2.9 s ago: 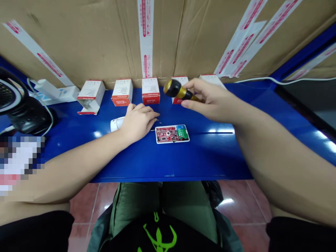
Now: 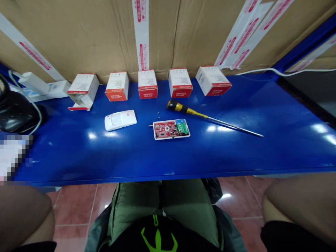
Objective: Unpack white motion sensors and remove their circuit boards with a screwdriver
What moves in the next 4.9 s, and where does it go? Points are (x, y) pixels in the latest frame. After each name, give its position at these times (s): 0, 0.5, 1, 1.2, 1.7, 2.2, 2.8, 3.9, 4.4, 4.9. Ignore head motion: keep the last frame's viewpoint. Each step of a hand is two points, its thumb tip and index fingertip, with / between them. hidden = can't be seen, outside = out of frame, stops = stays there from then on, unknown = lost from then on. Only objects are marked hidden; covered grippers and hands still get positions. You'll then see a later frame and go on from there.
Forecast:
red circuit board with battery: (171, 129) (171, 129) (171, 129) (170, 129) (169, 130) (166, 128) (167, 130) (164, 120) (162, 119) (168, 119)
white sensor back case: (171, 131) (171, 131) (171, 131) (170, 130) (169, 131) (166, 130) (167, 133) (162, 124) stops

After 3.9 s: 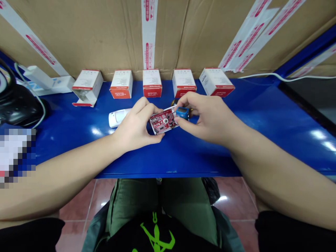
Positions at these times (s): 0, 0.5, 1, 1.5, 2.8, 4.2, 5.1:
red circuit board with battery: (169, 119) (168, 118) (173, 118) (202, 121) (191, 140) stops
white sensor back case: (166, 122) (165, 121) (166, 122) (163, 130) (156, 133) stops
tiny screws: (162, 113) (162, 113) (162, 113) (162, 113) (162, 113) (157, 111) (149, 132)
left hand: (159, 131)/(159, 116) (161, 128)/(161, 115) (161, 131)/(162, 114) (154, 140)/(156, 126) (147, 141)/(156, 120) (144, 140)/(156, 114) (131, 107)/(127, 105)
right hand: (175, 118)/(175, 115) (170, 119)/(178, 113) (176, 118)/(180, 110) (199, 121)/(193, 118) (163, 117)/(158, 116) (163, 114)/(161, 120) (149, 128)/(146, 136)

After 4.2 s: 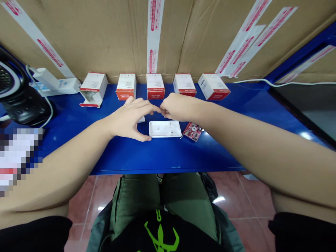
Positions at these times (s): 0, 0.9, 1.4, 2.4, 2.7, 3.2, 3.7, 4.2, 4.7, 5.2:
white sensor front cover: (130, 116) (130, 116) (133, 118) (162, 119) (164, 118) (162, 119) (162, 119) (165, 122) (163, 126) (162, 124)
tiny screws: (161, 111) (155, 130) hidden hidden hidden hidden hidden hidden hidden hidden
left hand: (150, 139)/(160, 114) (138, 107)/(134, 106) (135, 126)/(139, 108) (160, 129)/(162, 111) (162, 129)/(164, 113) (161, 128)/(162, 113) (161, 130)/(163, 114) (144, 102)/(143, 99) (95, 95)/(93, 86) (103, 80)/(102, 76)
right hand: (167, 114)/(165, 120) (155, 127)/(152, 135) (167, 135)/(159, 121) (163, 132)/(162, 104) (163, 132)/(162, 104) (165, 130)/(163, 116) (164, 131)/(164, 118) (169, 131)/(165, 118) stops

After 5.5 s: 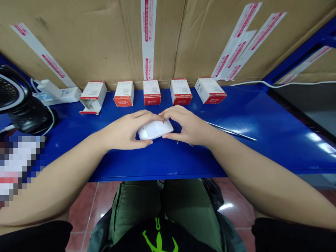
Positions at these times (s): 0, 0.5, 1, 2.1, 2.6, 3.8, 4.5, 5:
red circuit board with battery: hidden (191, 133) (168, 142) hidden (108, 100) stops
white sensor back case: (157, 134) (90, 87) (92, 91) hidden hidden hidden hidden hidden
white sensor front cover: (156, 129) (90, 82) (91, 87) stops
white and orange-red detector box: (124, 94) (124, 94) (124, 94) (124, 94) (121, 95) (123, 94) (139, 121) (147, 122)
left hand: (151, 141)/(163, 126) (95, 93)/(83, 77) (102, 87)/(87, 81) (94, 95)/(85, 86) (108, 121)/(114, 115) (110, 117)/(109, 113) (139, 122)/(145, 111) (146, 132)/(150, 116)
right hand: (160, 137)/(157, 125) (189, 133)/(189, 123) (170, 143)/(163, 137) (111, 96)/(106, 99) (127, 100)/(119, 95) (132, 106)/(117, 100) (148, 134)/(150, 130) (159, 134)/(163, 121)

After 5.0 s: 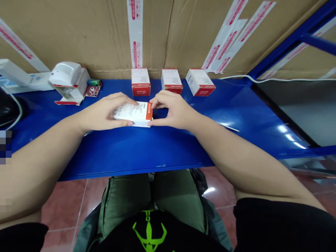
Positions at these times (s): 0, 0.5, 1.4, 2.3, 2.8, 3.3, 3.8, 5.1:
white and orange-red detector box: (134, 113) (133, 108) (138, 104) (121, 106) (122, 104) (112, 99) stops
white motion sensor with antenna: hidden hidden hidden (167, 102) (164, 105) (157, 112) (140, 109) (138, 118)
clear plastic bag: hidden hidden (162, 102) (173, 94) (166, 104) (160, 114) (160, 112) (184, 75)
left hand: (134, 124)/(139, 107) (135, 120)/(136, 101) (141, 119)/(138, 89) (114, 115)/(124, 96) (109, 101)/(123, 98) (142, 125)/(149, 106) (140, 122)/(137, 104) (143, 109)/(126, 107)
right hand: (147, 126)/(152, 113) (152, 116)/(161, 120) (155, 99)/(160, 105) (165, 96)/(171, 85) (160, 114)/(162, 98) (155, 125)/(154, 116) (149, 129)/(149, 113) (191, 67)/(196, 73)

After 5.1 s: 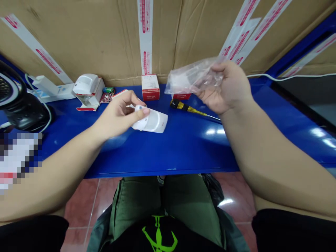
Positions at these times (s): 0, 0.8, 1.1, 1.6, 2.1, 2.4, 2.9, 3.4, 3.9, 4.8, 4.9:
white and orange-red detector box: (125, 100) (125, 100) (132, 106) (133, 107) (143, 100) (147, 102) (150, 103) (151, 104) (145, 98) stops
white motion sensor with antenna: (150, 120) (173, 128) stops
clear plastic bag: (193, 78) (190, 102) (201, 106) (184, 99) (180, 96) (164, 110) (173, 108) (169, 109) (157, 100) hidden hidden
left hand: (154, 112)/(137, 111) (173, 139)/(174, 130) (134, 108)/(144, 109) (131, 116)/(141, 114) (142, 113)/(147, 111) (146, 116)/(152, 113) (153, 123)/(160, 116) (155, 125)/(158, 116) (149, 117)/(148, 112) (147, 115)/(146, 110) (148, 116)/(144, 113)
right hand: (200, 70)/(205, 75) (181, 77)/(178, 86) (179, 98)/(187, 81) (170, 106)/(175, 96) (176, 101)/(170, 96) (169, 112)/(159, 117) (160, 113)/(161, 110) (158, 114)/(163, 115) (160, 123)/(158, 97) (160, 120)/(155, 102) (159, 119)/(153, 101)

